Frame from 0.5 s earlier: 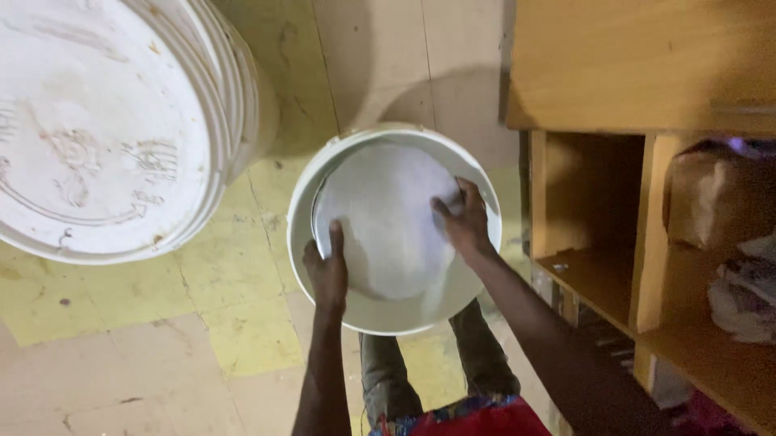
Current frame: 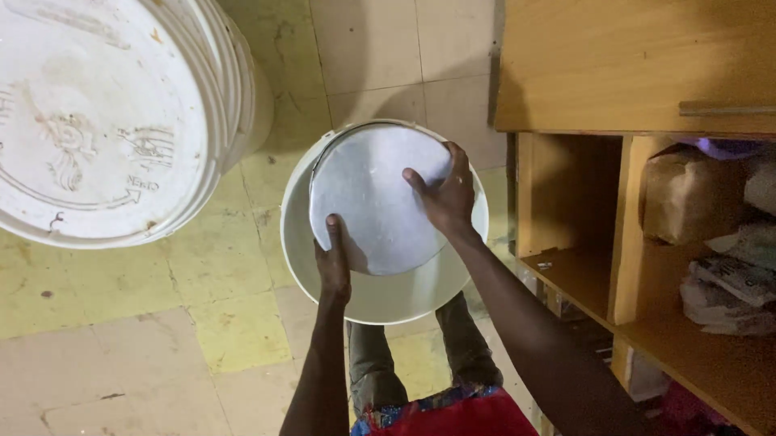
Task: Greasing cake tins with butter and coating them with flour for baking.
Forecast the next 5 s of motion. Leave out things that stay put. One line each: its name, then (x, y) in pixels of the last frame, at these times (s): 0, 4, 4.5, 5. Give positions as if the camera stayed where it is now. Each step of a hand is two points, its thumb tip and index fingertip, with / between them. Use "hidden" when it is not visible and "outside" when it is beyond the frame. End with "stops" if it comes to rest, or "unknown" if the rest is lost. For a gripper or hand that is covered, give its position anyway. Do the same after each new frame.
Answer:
silver round cake tin: (381, 199) outside stops
right hand: (408, 174)/(447, 142) outside outside outside

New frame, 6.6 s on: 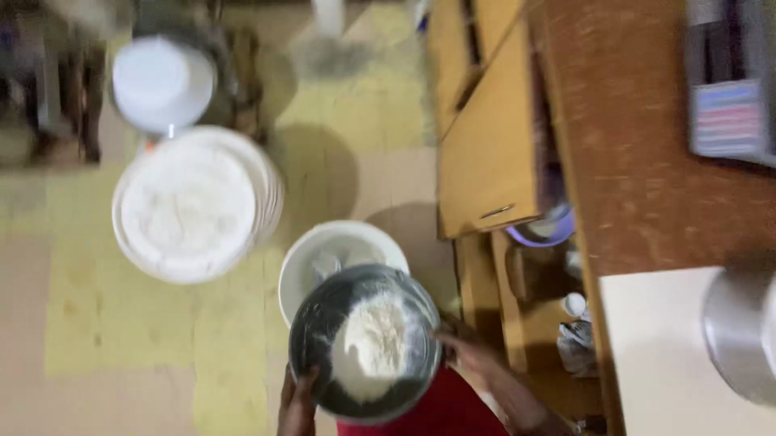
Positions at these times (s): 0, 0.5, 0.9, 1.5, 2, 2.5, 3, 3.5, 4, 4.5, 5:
dark grey round cake tin: (365, 343) (333, 300) (330, 303) (335, 296) (342, 291) (340, 299) (339, 289) (345, 283) (347, 296) stops
left hand: (315, 369)/(306, 351) (344, 344)/(316, 355) (298, 303)/(301, 301) (308, 324)/(294, 319) (330, 330)/(317, 324) (316, 300)/(317, 303) (320, 306)/(311, 305) (335, 324)/(312, 314) (316, 321)/(315, 317) (299, 295)/(308, 300) (348, 341)/(303, 345)
right hand: (430, 338)/(432, 318) (376, 337)/(396, 322) (398, 340)/(396, 336) (400, 347)/(392, 339) (390, 327)/(393, 330) (397, 334)/(393, 342) (384, 331)/(385, 324) (382, 332)/(386, 327) (397, 318)/(389, 328) (394, 329)/(386, 333) (386, 333)/(383, 331)

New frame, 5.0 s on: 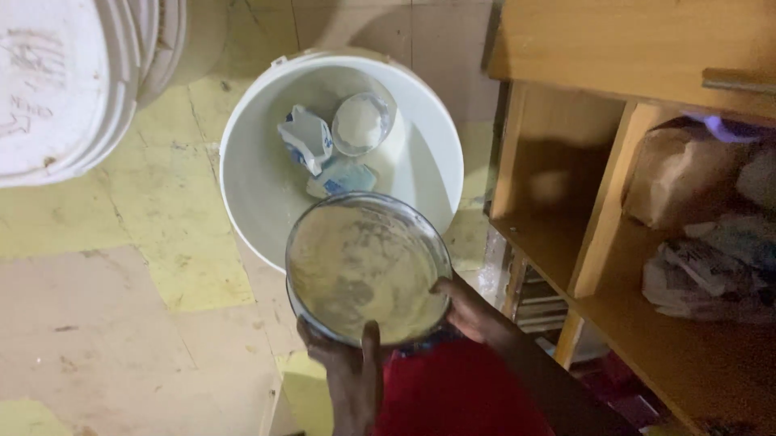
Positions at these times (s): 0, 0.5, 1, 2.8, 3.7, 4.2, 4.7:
dark grey round cake tin: (369, 271) (376, 302) (395, 296) (333, 172) (462, 387) (562, 283) outside
left hand: (373, 324)/(293, 312) (302, 290)/(295, 263) (347, 349)/(348, 325) (283, 229)/(309, 218) unknown
right hand: (429, 288)/(415, 265) (440, 285)/(425, 277) (460, 279)/(434, 259) (310, 122)/(319, 75) (647, 389)/(573, 328) (617, 362)/(624, 348) outside

